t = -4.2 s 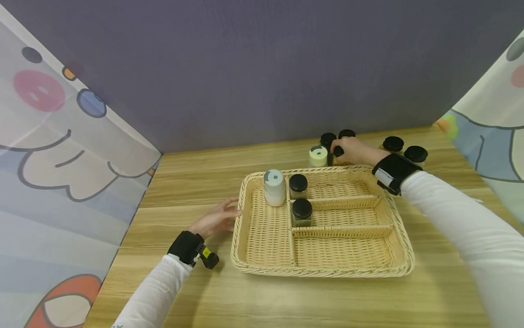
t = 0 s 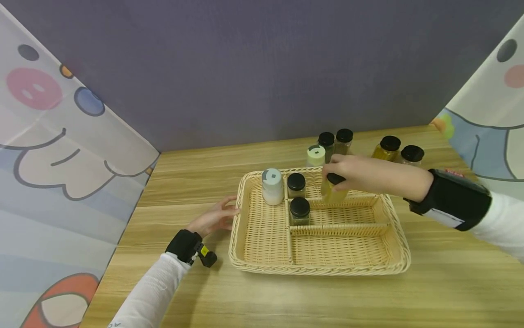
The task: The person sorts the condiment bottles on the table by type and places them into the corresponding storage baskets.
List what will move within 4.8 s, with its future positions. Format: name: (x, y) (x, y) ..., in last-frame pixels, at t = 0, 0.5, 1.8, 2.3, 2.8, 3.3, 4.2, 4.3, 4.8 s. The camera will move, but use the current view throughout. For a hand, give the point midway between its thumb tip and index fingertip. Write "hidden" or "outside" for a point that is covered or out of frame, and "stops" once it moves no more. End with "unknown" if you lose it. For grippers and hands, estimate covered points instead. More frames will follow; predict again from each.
black-lidded jar of yellow spice: (333, 188) (327, 202) (315, 228) (308, 236) (305, 242) (302, 245) stops
right hand: (331, 190) (324, 207) (311, 236) (303, 242) (297, 248) (297, 253) (293, 253) stops

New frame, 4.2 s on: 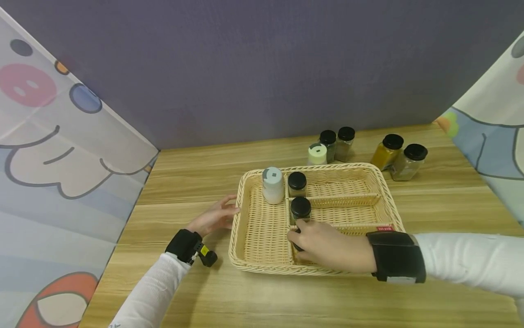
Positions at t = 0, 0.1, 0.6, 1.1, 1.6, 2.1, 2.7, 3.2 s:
right hand: (294, 254) (293, 254) (294, 252) (292, 250) (293, 233) (308, 205) (327, 168) (343, 142)

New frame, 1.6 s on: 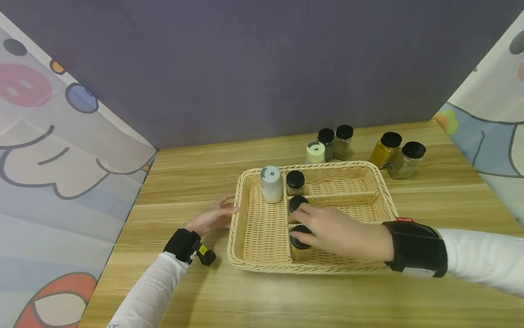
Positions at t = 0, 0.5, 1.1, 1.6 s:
right hand: (291, 232) (306, 204) (325, 167) (341, 140)

